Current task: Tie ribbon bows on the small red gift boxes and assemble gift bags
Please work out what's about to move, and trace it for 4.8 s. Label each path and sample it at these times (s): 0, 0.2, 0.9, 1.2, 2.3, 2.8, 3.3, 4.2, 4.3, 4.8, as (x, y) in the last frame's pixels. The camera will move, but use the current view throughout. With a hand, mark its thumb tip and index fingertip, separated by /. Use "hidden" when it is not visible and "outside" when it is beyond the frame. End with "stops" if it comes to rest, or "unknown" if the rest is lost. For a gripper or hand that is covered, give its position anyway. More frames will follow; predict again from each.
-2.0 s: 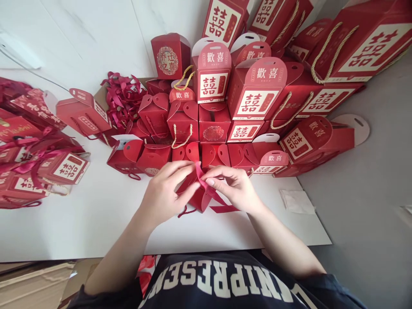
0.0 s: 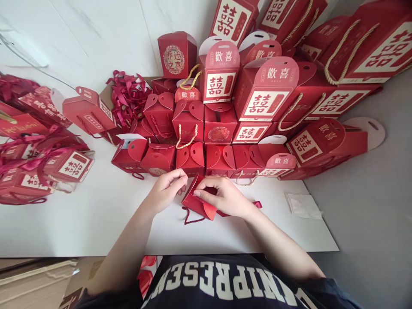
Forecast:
small red gift box with cord handle: (200, 199) (201, 199) (201, 199) (202, 197) (205, 198) (210, 196) (212, 202) (209, 198) (209, 198) (213, 202)
magenta satin ribbon: (222, 209) (222, 208) (219, 205) (206, 193) (204, 190) (209, 188) (232, 176) (212, 165) (212, 166) (228, 175)
left hand: (189, 177)/(185, 188) (190, 175)/(184, 187) (190, 177)/(183, 191) (172, 174)/(170, 184) (122, 173)/(118, 182) (119, 170)/(114, 185) (207, 167)/(206, 135) (220, 145)/(208, 141) (220, 145)/(207, 141) (205, 213)/(227, 170)
right hand: (196, 193)/(197, 199) (199, 189)/(195, 191) (198, 190)/(191, 192) (220, 182)/(214, 179) (256, 185)/(257, 196) (279, 160)/(285, 160) (276, 133)/(295, 97) (224, 156)/(221, 134) (224, 153)/(219, 149) (241, 166)/(243, 169)

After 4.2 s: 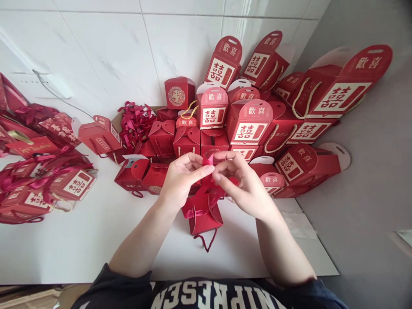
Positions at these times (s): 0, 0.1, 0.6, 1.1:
small red gift box with cord handle: (204, 213) (204, 213) (208, 217) (213, 223)
magenta satin ribbon: (207, 185) (207, 185) (218, 193) (225, 193)
left hand: (213, 168)/(204, 164) (213, 168)/(203, 164) (202, 229)/(221, 189) (213, 226)/(218, 203)
right hand: (216, 177)/(214, 159) (216, 174)/(213, 171) (227, 186)/(230, 188) (232, 186)/(236, 192)

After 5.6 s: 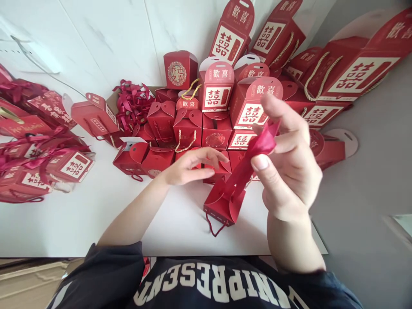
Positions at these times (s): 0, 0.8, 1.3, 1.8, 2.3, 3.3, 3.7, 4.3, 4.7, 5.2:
small red gift box with cord handle: hidden (223, 212) (225, 208) (228, 208) (228, 208) (227, 205) (227, 201) (225, 206) stops
magenta satin ribbon: hidden (236, 164) (236, 166) (249, 166) (234, 168) (232, 183) (224, 206) (211, 203) (215, 202) (224, 203)
left hand: (216, 174)/(219, 169) (221, 207)/(223, 204) (226, 209)/(233, 196) (229, 209)/(234, 200) (232, 205)/(234, 201) (233, 202)/(234, 201) (233, 195)/(234, 199) (230, 203)/(219, 203) (225, 202)/(228, 202) (226, 202)/(228, 204)

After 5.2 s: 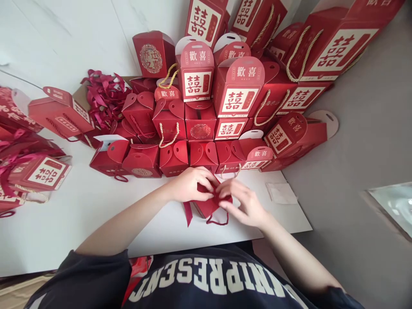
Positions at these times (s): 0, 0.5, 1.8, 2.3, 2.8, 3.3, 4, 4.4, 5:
small red gift box with cord handle: (210, 199) (205, 194) stops
magenta satin ribbon: (211, 197) (209, 198) (208, 201) (207, 199) (208, 200) (215, 193) (210, 191) (207, 193) (200, 195)
left hand: (213, 196)/(216, 198) (203, 189)/(206, 191) (200, 194)/(206, 194) (201, 193)/(206, 193) (201, 194)/(207, 196) (203, 198)/(209, 199) (203, 193)/(194, 193) (198, 191)/(185, 196) (183, 202)/(179, 210)
right hand: (220, 203)/(219, 200) (212, 187)/(203, 190) (213, 190)/(206, 184) (212, 195)/(206, 190) (227, 182)/(217, 181) (232, 180)/(228, 183) (226, 184)/(227, 180) (226, 184)/(227, 185) (222, 187)/(228, 196)

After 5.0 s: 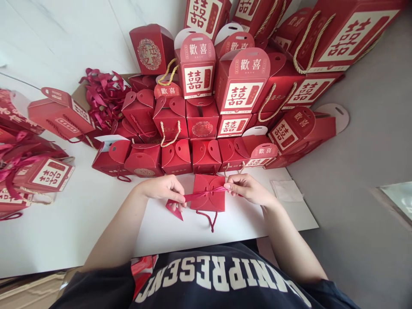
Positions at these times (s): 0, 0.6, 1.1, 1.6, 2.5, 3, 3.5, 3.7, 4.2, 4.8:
left hand: (187, 202)/(183, 209) (205, 192)/(206, 196) (209, 195)/(206, 192) (210, 188)/(209, 192) (209, 190)/(201, 188) (209, 186)/(202, 189) stops
right hand: (226, 186)/(232, 194) (226, 186)/(231, 194) (219, 194)/(210, 192) (214, 185)/(210, 182) (212, 189)/(211, 182) (212, 196)/(216, 193) (221, 187)/(224, 184) (210, 191)/(211, 184) (209, 189)/(210, 190) (214, 194)/(210, 197)

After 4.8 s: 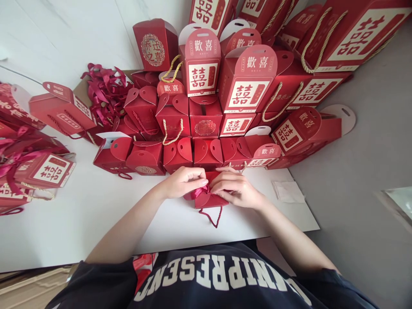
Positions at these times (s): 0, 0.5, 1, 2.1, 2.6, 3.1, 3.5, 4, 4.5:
small red gift box with cord handle: (210, 190) (211, 189) (210, 192) (209, 191) (207, 192) (206, 193) (206, 192) (207, 198) (206, 191)
left hand: (209, 183)/(204, 188) (206, 189)/(208, 187) (203, 186)/(205, 192) (192, 189)/(189, 195) (191, 194)/(198, 191) (184, 190)/(198, 189) (194, 187)/(191, 194) (200, 194)/(196, 200) (204, 198)/(188, 191)
right hand: (216, 194)/(212, 197) (213, 191)/(213, 189) (214, 188)/(209, 187) (226, 187)/(228, 191) (227, 183)/(223, 181) (218, 187)/(218, 188) (218, 185)/(219, 192) (215, 185)/(223, 196) (217, 181)/(222, 189)

